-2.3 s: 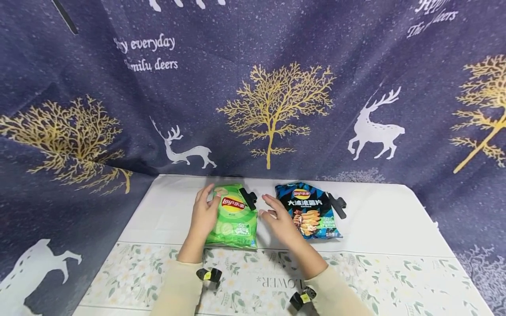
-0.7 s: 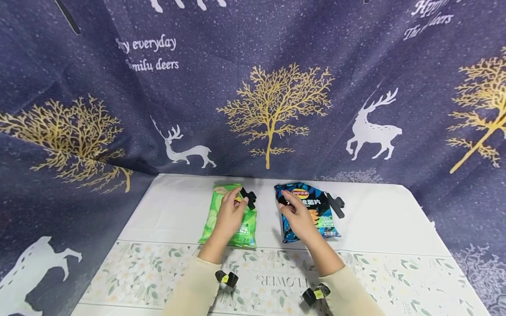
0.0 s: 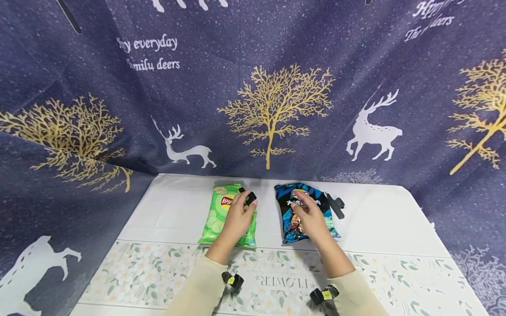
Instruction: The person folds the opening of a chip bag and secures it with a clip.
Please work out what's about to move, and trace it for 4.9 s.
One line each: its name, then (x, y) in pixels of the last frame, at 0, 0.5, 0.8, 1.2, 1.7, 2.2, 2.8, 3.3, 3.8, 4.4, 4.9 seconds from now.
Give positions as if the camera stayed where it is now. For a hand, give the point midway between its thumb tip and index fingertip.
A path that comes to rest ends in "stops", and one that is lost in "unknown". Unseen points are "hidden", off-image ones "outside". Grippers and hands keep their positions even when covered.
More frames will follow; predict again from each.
left hand: (252, 195) (260, 198) (264, 199) (272, 205) (275, 209) (278, 212) (284, 217) (286, 219) (285, 219) (283, 217) (279, 214)
right hand: (292, 197) (303, 196) (307, 196) (313, 195) (314, 196) (321, 196) (325, 199) (324, 201) (323, 202) (323, 201) (324, 197)

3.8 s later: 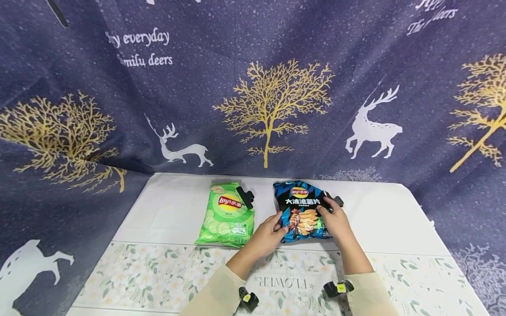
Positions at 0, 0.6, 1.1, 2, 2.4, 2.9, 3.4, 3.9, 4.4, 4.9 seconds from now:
blue and black chip bag: (304, 211) (303, 209) (301, 205) (296, 200) (294, 197) (290, 196) (287, 198) (288, 201) stops
left hand: (284, 219) (282, 217) (278, 214) (272, 208) (270, 207) (266, 204) (264, 200) (260, 195) (254, 186) (267, 175)
right hand: (322, 201) (322, 200) (323, 196) (320, 192) (318, 192) (314, 193) (318, 196) (316, 194) stops

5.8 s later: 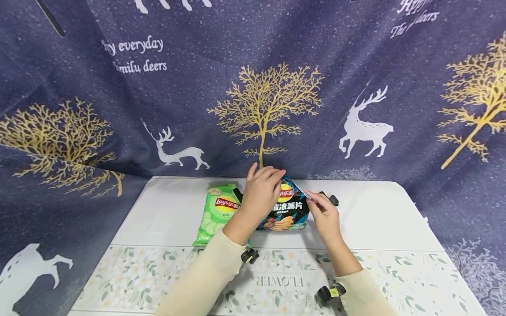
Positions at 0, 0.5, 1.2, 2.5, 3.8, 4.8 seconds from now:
right hand: (307, 197) (304, 197) (305, 197) (305, 200) (319, 194) (332, 193)

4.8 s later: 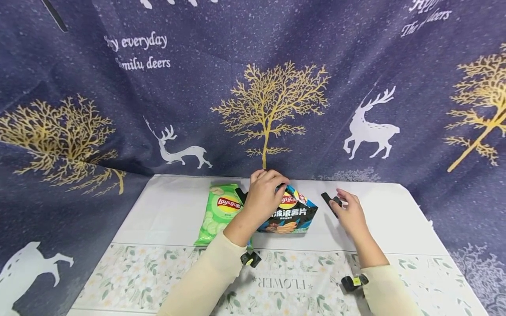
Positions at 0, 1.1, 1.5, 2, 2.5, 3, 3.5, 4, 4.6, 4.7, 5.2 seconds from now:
black bag clip: (332, 205) (332, 204) (332, 205) (333, 205) (334, 206) (336, 208) (335, 205) (330, 199) (325, 195) stops

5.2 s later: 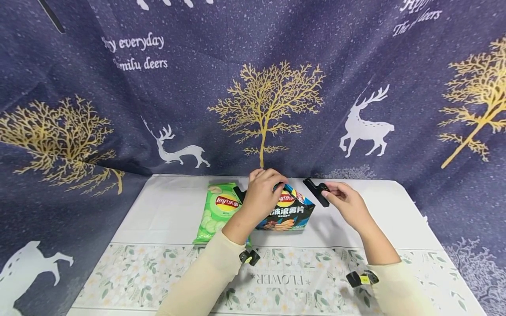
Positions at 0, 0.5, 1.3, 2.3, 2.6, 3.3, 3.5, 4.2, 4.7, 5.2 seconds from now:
black bag clip: (318, 191) (314, 193) (310, 195) (302, 195) stops
left hand: (286, 185) (286, 185) (286, 185) (287, 186) (287, 186) (287, 186) (287, 185) (286, 183) (264, 165) (258, 175)
right hand: (324, 188) (320, 190) (316, 193) (309, 190) stops

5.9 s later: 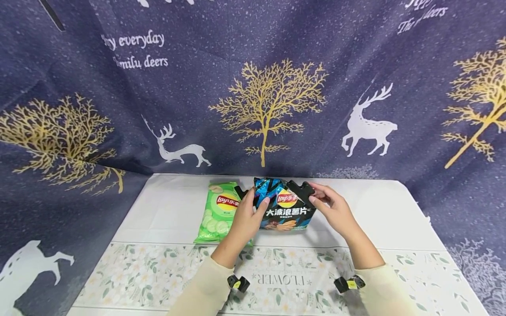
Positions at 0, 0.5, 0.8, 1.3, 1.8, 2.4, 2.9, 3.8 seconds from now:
left hand: (262, 191) (260, 193) (262, 195) (261, 197) (263, 200) (266, 200) (265, 201) (267, 205)
right hand: (310, 191) (309, 198) (308, 200) (305, 207) (306, 205) stops

